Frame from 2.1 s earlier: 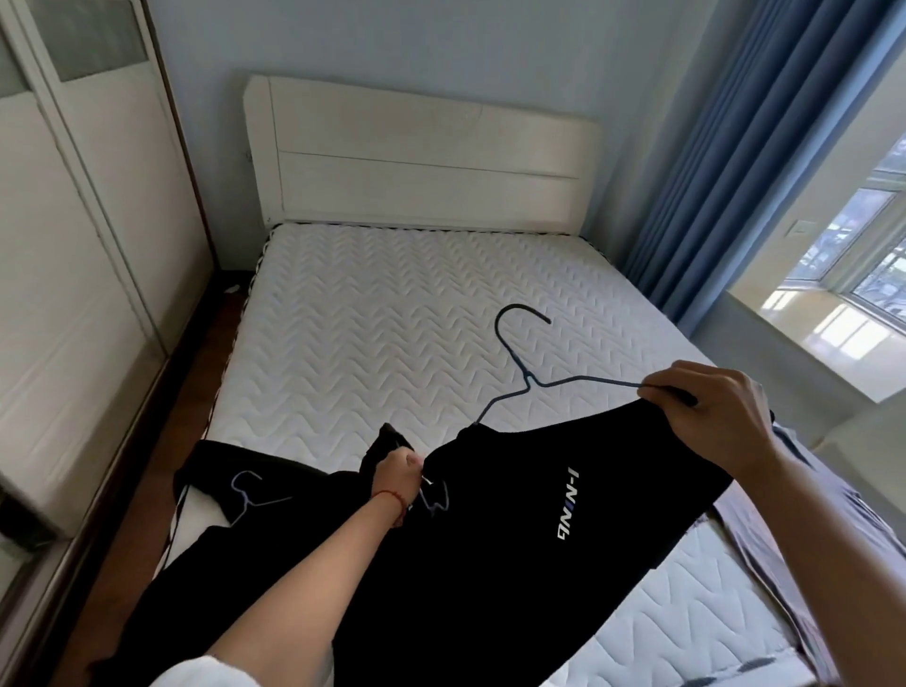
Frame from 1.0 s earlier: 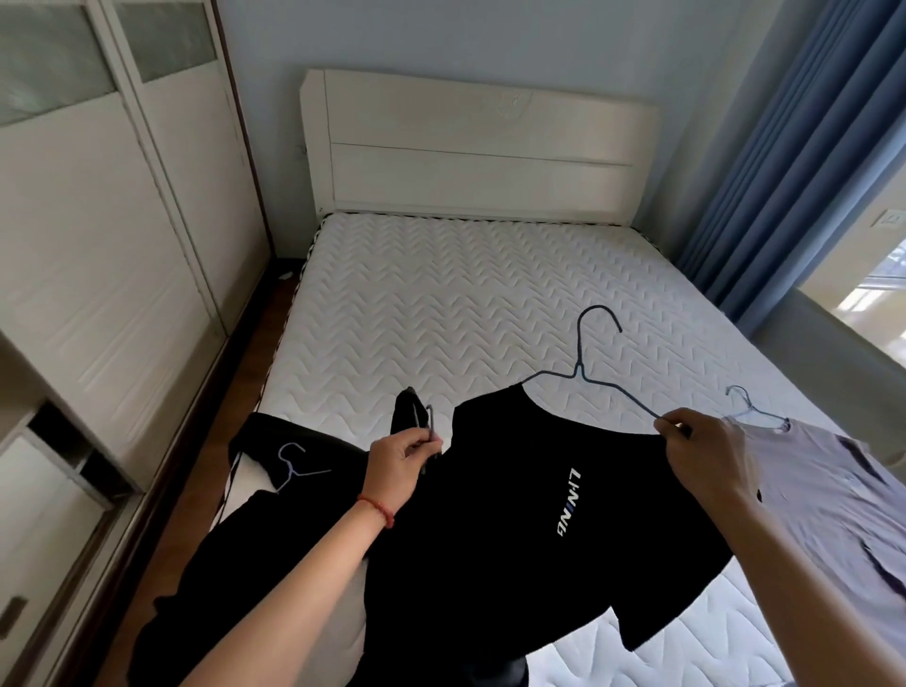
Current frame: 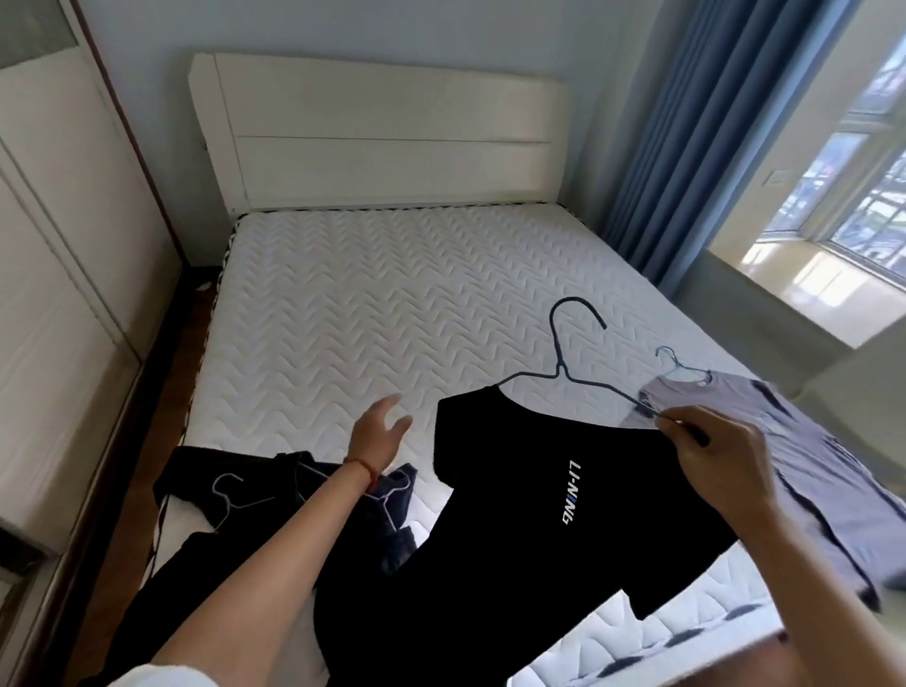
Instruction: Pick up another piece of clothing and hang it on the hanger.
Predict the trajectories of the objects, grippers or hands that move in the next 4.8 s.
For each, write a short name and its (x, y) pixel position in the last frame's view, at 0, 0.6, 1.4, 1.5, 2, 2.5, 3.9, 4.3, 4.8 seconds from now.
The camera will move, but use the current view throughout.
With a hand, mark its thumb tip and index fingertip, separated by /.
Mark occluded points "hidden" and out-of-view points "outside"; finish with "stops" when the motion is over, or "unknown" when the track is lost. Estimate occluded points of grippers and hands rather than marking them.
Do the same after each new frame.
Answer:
black Li-Ning T-shirt on blue hanger: (517, 545) (873, 659) outside outside (806, 440) (671, 426) (645, 472) (649, 474) (643, 483)
left hand: (409, 420)/(400, 402) (837, 367)/(817, 370) (847, 380)/(851, 381) (817, 385)/(821, 387) (710, 349)/(705, 354) (597, 366)/(590, 371) (644, 465)/(618, 465) stops
right hand: (663, 422)/(655, 420) outside outside outside (831, 337)/(819, 342) (687, 352)/(681, 356) (723, 415)/(725, 420) (726, 438)/(725, 445) (728, 442)/(734, 456)

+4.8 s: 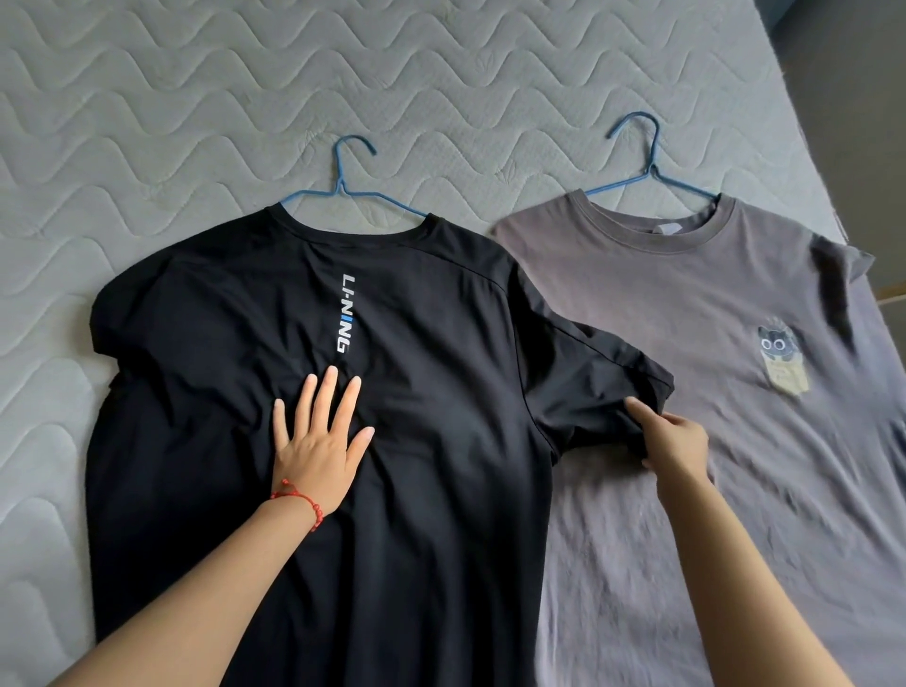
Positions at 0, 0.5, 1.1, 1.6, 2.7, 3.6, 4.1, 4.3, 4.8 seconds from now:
black Li-Ning T-shirt on blue hanger: (347, 453) (354, 460) (383, 447) (384, 441) (388, 433) (382, 466) (369, 479) (360, 483) (357, 481)
left hand: (367, 415)/(349, 387) (366, 432)/(354, 385) (91, 387)/(78, 363) (153, 320)/(154, 325) outside (133, 506)/(92, 504) (133, 586)/(132, 610) (82, 619)/(62, 680) outside
right hand: (625, 395)/(626, 425) (663, 441)/(711, 439) (355, 396)/(373, 357) (356, 396)/(374, 354) (354, 396)/(374, 354) (396, 463)/(421, 419) (508, 573)/(525, 580) (541, 583)/(539, 597) outside

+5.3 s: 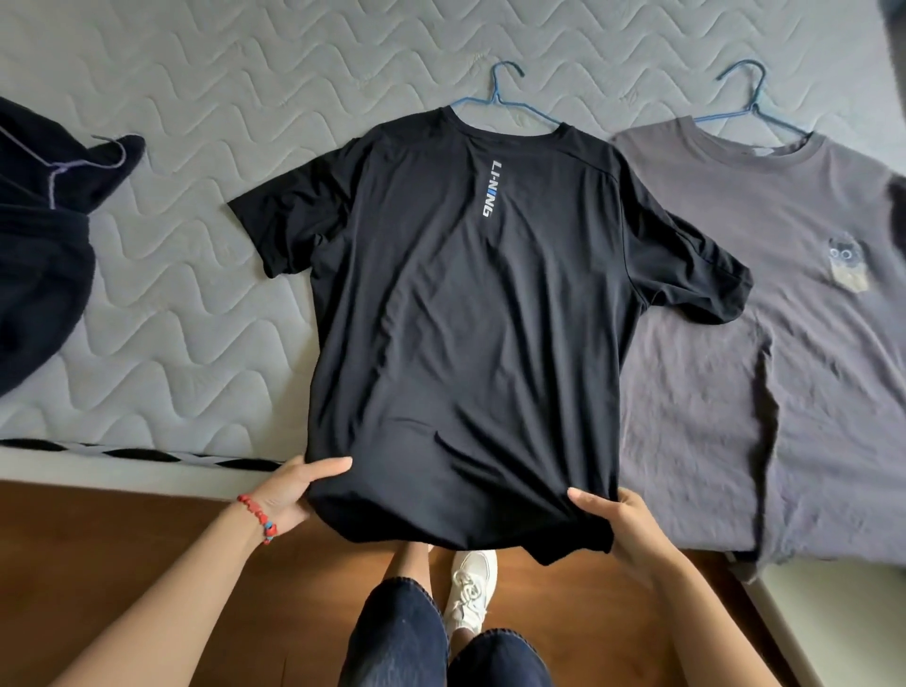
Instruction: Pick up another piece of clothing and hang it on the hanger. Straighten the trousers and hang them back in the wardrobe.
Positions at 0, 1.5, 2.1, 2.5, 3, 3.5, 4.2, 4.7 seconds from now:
black Li-Ning T-shirt on blue hanger: (471, 333) (501, 318) stops
navy shorts on purple hanger: (50, 241) (50, 241) (50, 241) (50, 241) (50, 241) (50, 241) (43, 300) outside
left hand: (361, 461)/(365, 448) (238, 534)/(232, 527) outside outside outside outside outside outside
right hand: (560, 493)/(562, 496) (610, 588)/(621, 577) (225, 565)/(203, 577) (14, 531)/outside (19, 360)/(11, 362) (47, 244)/(77, 244) (29, 227)/(15, 239) outside

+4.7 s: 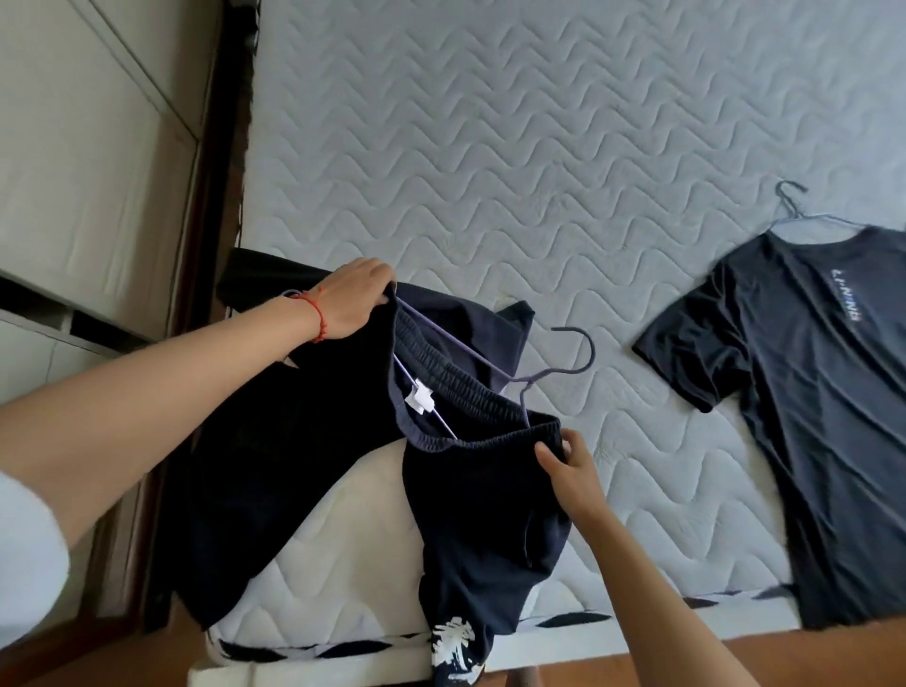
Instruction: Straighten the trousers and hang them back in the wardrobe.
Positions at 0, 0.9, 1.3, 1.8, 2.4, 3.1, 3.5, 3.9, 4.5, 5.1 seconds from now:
navy shorts on purple hanger: (481, 489) outside hidden hidden (884, 572) (675, 370) (659, 375) (632, 379) stops
left hand: (384, 290)/(384, 283) outside unknown
right hand: (537, 442)/(539, 435) outside unknown

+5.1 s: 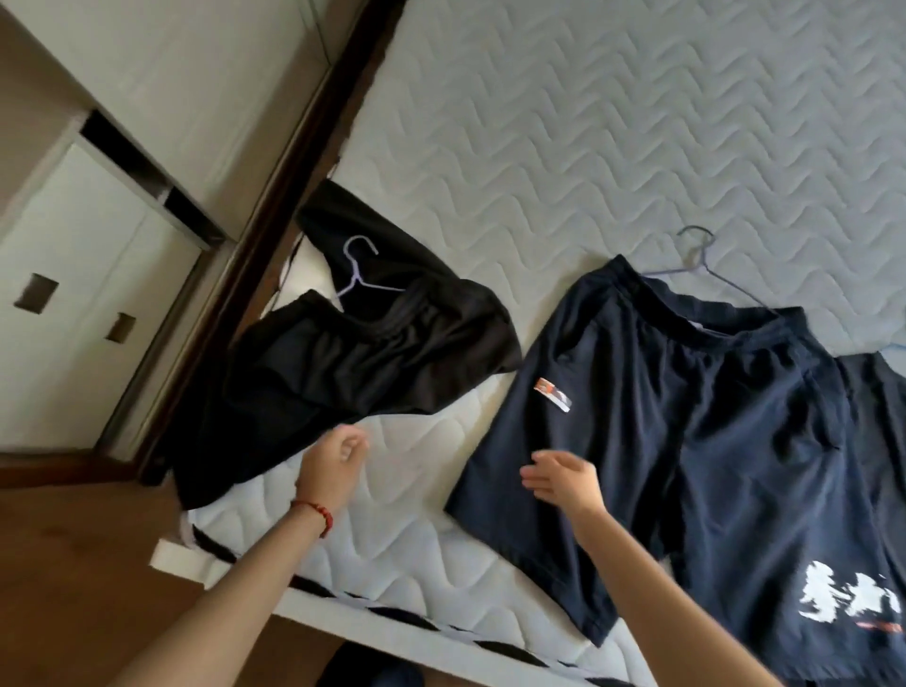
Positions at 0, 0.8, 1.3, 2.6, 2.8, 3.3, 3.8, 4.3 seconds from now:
black trousers on purple hanger: (354, 361) (352, 367) (312, 372) hidden hidden hidden hidden hidden
left hand: (364, 441)/(366, 438) (284, 327)/(272, 337) (217, 336)/(216, 334) unknown
right hand: (540, 459)/(530, 459) (440, 305)/(453, 289) (436, 321)/(441, 290) unknown

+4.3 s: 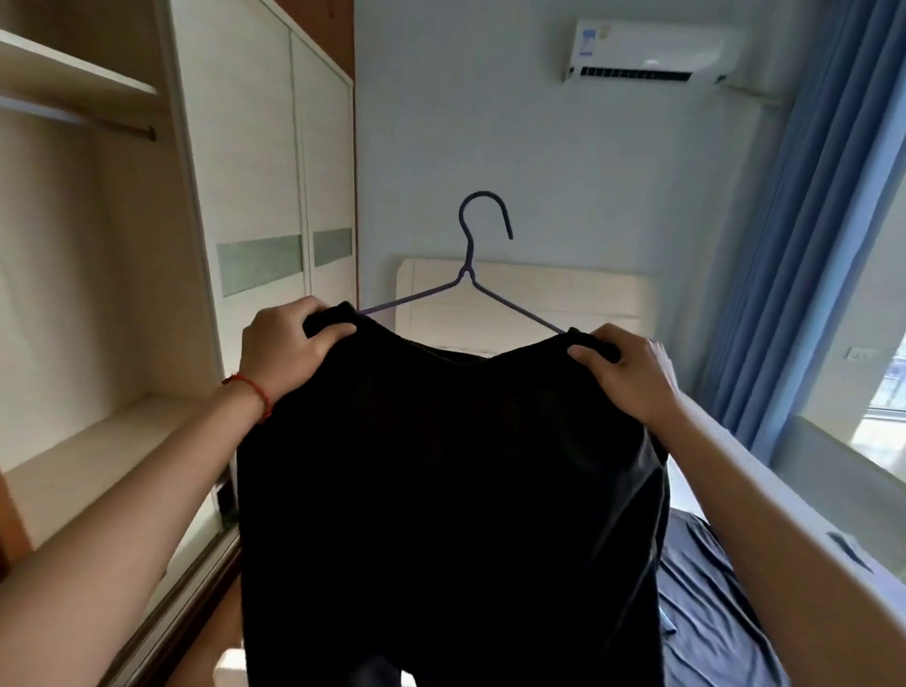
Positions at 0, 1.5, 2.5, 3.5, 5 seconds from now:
black trousers on purple hanger: (453, 517) (428, 409) (418, 493) (415, 512) (427, 510)
left hand: (359, 319)/(336, 315) (402, 347)/(396, 348) (351, 525)/(342, 521) (312, 597)/(297, 616) (457, 572)/(463, 567)
right hand: (573, 343)/(580, 346) (476, 352)/(479, 355) (421, 524)/(419, 526) (378, 607)/(376, 607) (525, 590)/(520, 595)

